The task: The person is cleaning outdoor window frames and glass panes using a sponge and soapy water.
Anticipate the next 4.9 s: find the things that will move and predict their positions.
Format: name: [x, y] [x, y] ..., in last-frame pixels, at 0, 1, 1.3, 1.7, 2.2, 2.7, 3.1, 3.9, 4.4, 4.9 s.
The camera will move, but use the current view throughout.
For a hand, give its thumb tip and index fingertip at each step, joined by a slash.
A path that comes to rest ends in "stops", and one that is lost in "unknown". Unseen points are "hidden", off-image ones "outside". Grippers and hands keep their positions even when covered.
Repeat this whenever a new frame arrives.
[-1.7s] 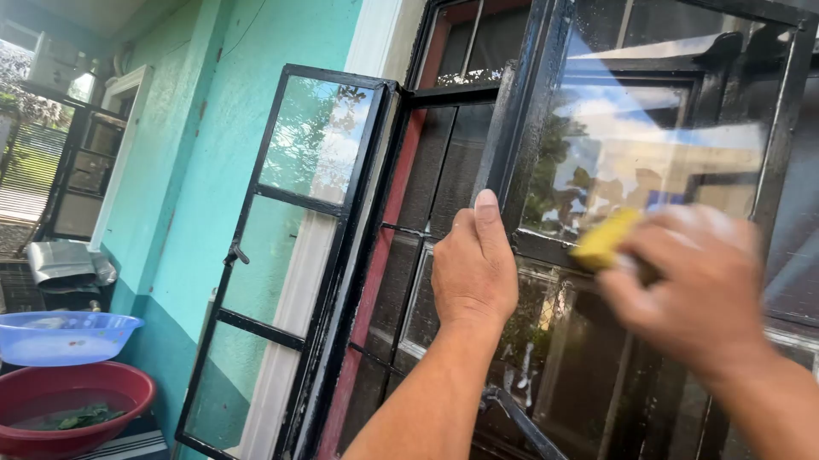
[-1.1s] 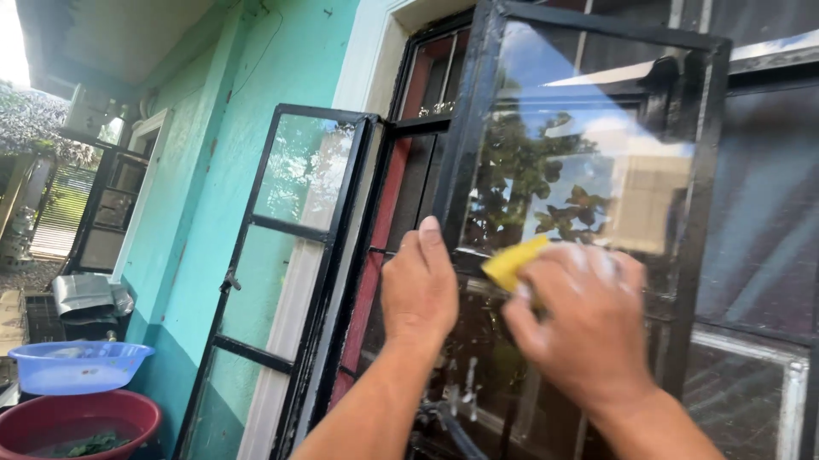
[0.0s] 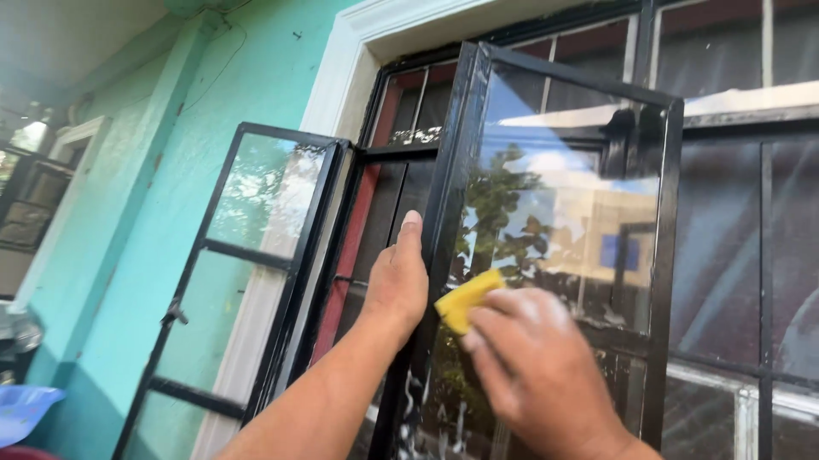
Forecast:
yellow sponge: [471, 302] [486, 246] [511, 208] [431, 242] [400, 241] [380, 180] [398, 121] [392, 228] [426, 216] [430, 136]
black-framed glass window sash: [527, 402] [506, 430] [515, 410] [536, 417] [521, 428] [485, 406] [448, 377] [517, 408] [551, 435] [502, 405]
left hand: [407, 215]/[424, 254] [451, 253]/[449, 228] [412, 233]/[411, 240] [390, 214]/[412, 243] [365, 192]/[411, 226] [337, 172]/[397, 200] [325, 146]/[388, 190] [335, 151]/[392, 189] [368, 147]/[425, 205] [369, 109]/[427, 162]
right hand: [467, 343]/[475, 316] [477, 281]/[489, 255] [523, 242]/[529, 234] [431, 286]/[436, 253] [397, 288]/[403, 267] [387, 182]/[414, 199] [412, 114]/[432, 119] [410, 228]/[430, 237] [458, 218]/[455, 222] [454, 154]/[460, 170]

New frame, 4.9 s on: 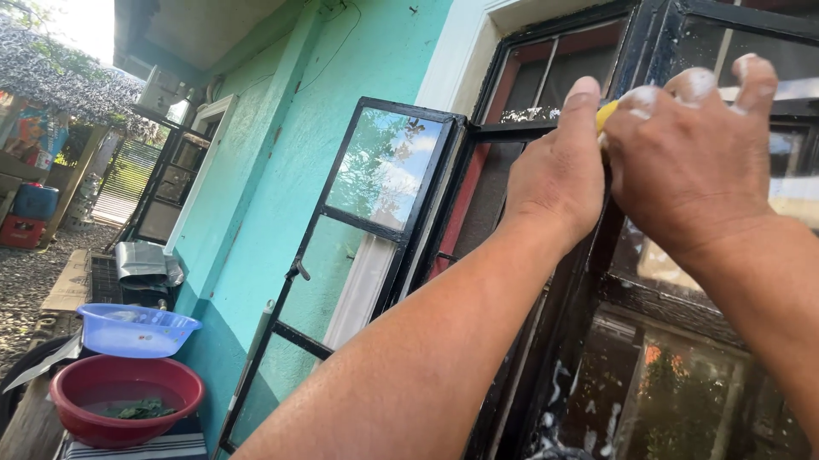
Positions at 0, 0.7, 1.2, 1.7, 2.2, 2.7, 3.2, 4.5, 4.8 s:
yellow sponge: [607, 115] hidden hidden hidden [731, 34] outside outside outside outside
black-framed glass window sash: [685, 396] [621, 340] [662, 335] [679, 327] [711, 346] [745, 369] [780, 385] [752, 376] [704, 371]
left hand: [580, 81]/[597, 142] [573, 45]/[591, 66] [629, 25]/[644, 38] [664, 27]/[681, 20] [759, 44]/[733, 32] outside/[772, 42] outside outside outside
right hand: [634, 135]/[633, 153] [633, 55]/[645, 61] unknown

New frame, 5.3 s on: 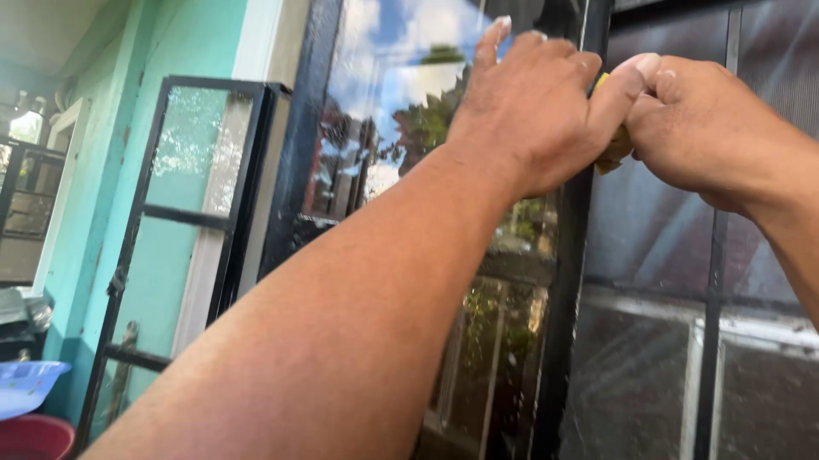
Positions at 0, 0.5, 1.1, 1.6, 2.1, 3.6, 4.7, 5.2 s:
yellow sponge: [612, 128] [652, 182] [661, 291] [596, 373] outside outside outside outside
black-framed glass window sash: [454, 364] [447, 359] [447, 382] [414, 401] [384, 339] [337, 402] [327, 431] [327, 431]
left hand: [635, 72]/[588, 90] [710, 141]/[633, 145] [645, 350]/[593, 289] [560, 380]/[534, 318] outside/[515, 454] outside outside outside
right hand: [615, 115]/[593, 121] [672, 166]/[649, 191] [661, 275]/[665, 294] [602, 355]/[611, 373] outside outside outside outside

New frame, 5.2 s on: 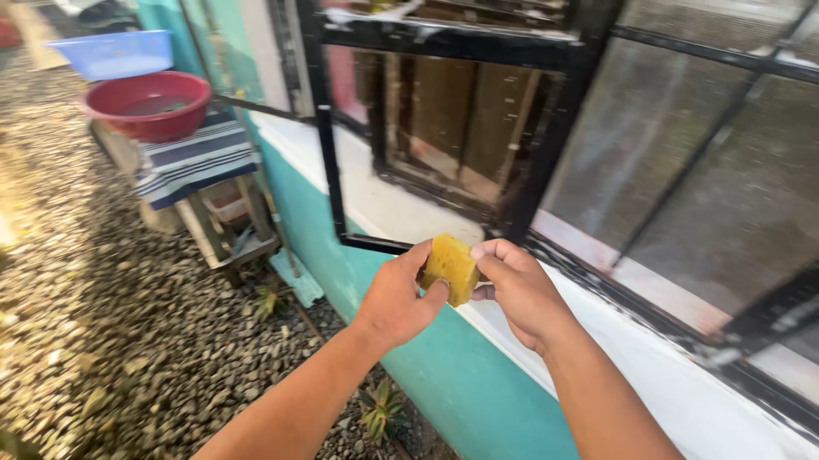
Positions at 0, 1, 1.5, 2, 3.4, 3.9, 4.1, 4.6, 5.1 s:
yellow sponge: [450, 268] [265, 217] [220, 180] [169, 140] [110, 38] [93, 8] [94, 1] outside outside
left hand: [445, 284]/[447, 247] [258, 230]/[247, 203] [214, 187]/[209, 175] [161, 146]/[155, 137] [95, 28]/[97, 32] [82, 5]/[85, 10] outside/[86, 2] outside outside
right hand: [480, 255]/[470, 259] [279, 197]/[278, 203] [226, 175]/[232, 170] [174, 134]/[181, 135] [110, 27]/[117, 33] [92, 0]/[100, 8] outside outside outside

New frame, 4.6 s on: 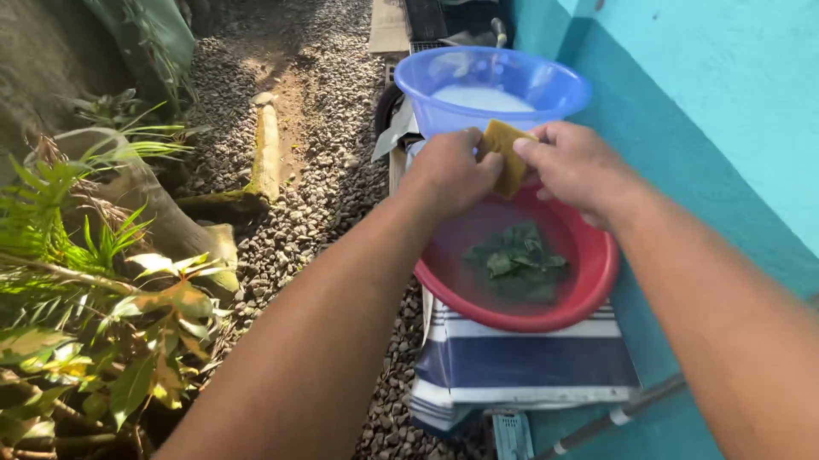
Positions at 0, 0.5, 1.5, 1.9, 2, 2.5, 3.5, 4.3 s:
yellow sponge: [507, 156] [450, 78] [470, 28] [478, 46] [481, 52] [499, 80] [513, 93] [499, 84]
left hand: [497, 162]/[477, 154] [440, 78]/[431, 76] [462, 21]/[462, 16] [474, 42]/[475, 34] [476, 49]/[480, 44] [482, 93]/[485, 98] [479, 75]/[493, 81] [486, 80]/[499, 84]
right hand: [518, 149]/[514, 156] [460, 69]/[460, 78] [480, 16]/[482, 31] [484, 33]/[489, 45] [486, 41]/[492, 52] [479, 79]/[492, 77] [523, 76]/[536, 91] [490, 85]/[506, 82]

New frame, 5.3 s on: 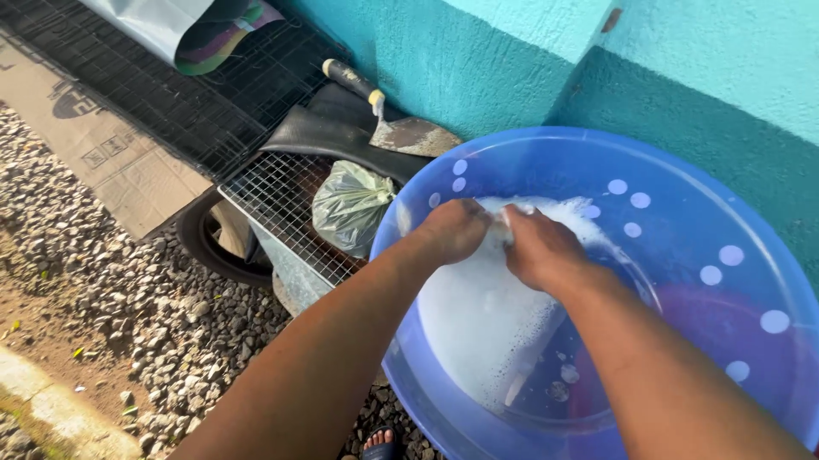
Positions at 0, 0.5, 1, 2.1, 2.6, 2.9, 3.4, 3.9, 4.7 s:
yellow sponge: [500, 225] [527, 215] [522, 191] [528, 182] [512, 219] [523, 217] [507, 209] [533, 230] [562, 250]
blue plastic basin: [591, 307] [591, 307] [591, 307] [591, 307] [593, 310] [599, 309] [520, 263] [536, 282] [536, 282]
left hand: [489, 216]/[485, 215] [493, 193]/[479, 201] [494, 181]/[482, 195] [489, 183]/[474, 197] [475, 193]/[470, 191] [442, 175]/[465, 136] [438, 95]/[473, 58] [488, 140]/[517, 101] [501, 221]/[510, 218]
right hand: [510, 247]/[511, 216] [517, 231]/[540, 201] [515, 195]/[533, 188] [510, 200]/[543, 192] [509, 239]/[517, 203] [516, 237]/[531, 208] [506, 227]/[515, 195] [533, 254]/[542, 218] [564, 274]/[572, 233]

